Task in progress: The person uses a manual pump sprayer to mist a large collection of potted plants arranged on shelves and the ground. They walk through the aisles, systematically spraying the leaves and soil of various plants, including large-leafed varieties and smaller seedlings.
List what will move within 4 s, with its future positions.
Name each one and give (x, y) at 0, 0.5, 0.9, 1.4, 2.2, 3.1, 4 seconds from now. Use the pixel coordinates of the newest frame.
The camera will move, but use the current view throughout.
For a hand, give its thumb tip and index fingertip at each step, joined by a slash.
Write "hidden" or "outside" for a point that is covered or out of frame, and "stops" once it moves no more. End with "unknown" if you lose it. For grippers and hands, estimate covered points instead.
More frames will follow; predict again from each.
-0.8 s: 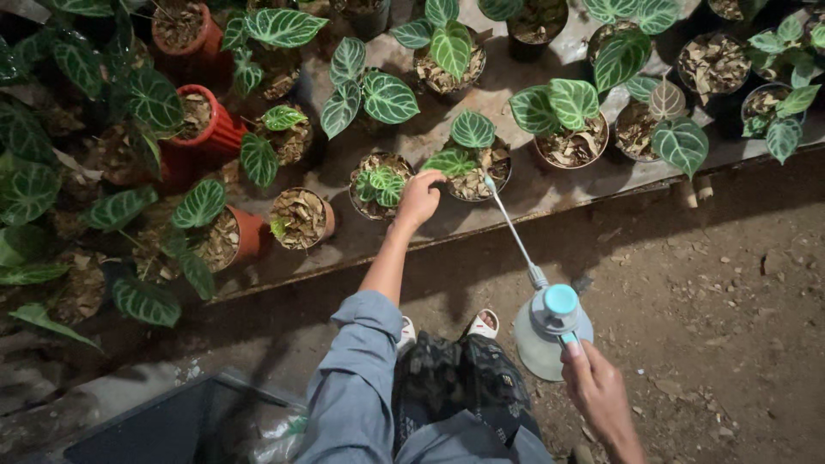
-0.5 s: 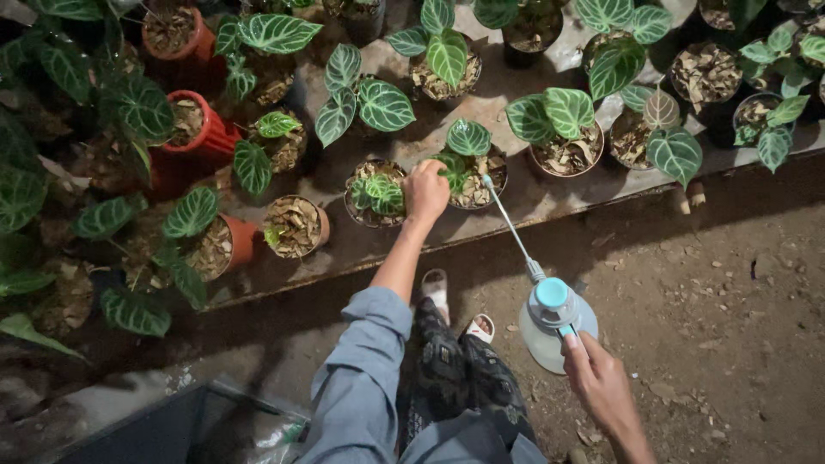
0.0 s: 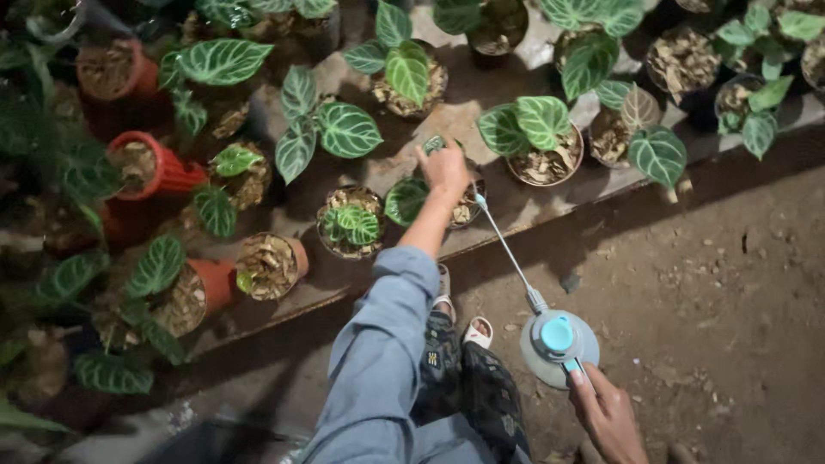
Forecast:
pump sprayer with turquoise cap: (558, 345) (542, 340) (554, 350) (528, 327) (479, 292) (426, 281) (409, 252)
left hand: (460, 163)/(443, 135) (443, 162)/(435, 128) (431, 162)/(423, 140) (356, 182)/(354, 171) (325, 168)/(302, 158) (283, 143)/(277, 145) (291, 151)/(288, 154)
right hand: (576, 374)/(571, 382) (557, 367)/(555, 379) (575, 379)/(566, 392) (558, 346)/(559, 365) (502, 306)/(511, 329) (435, 293)/(446, 308) (415, 258)/(427, 276)

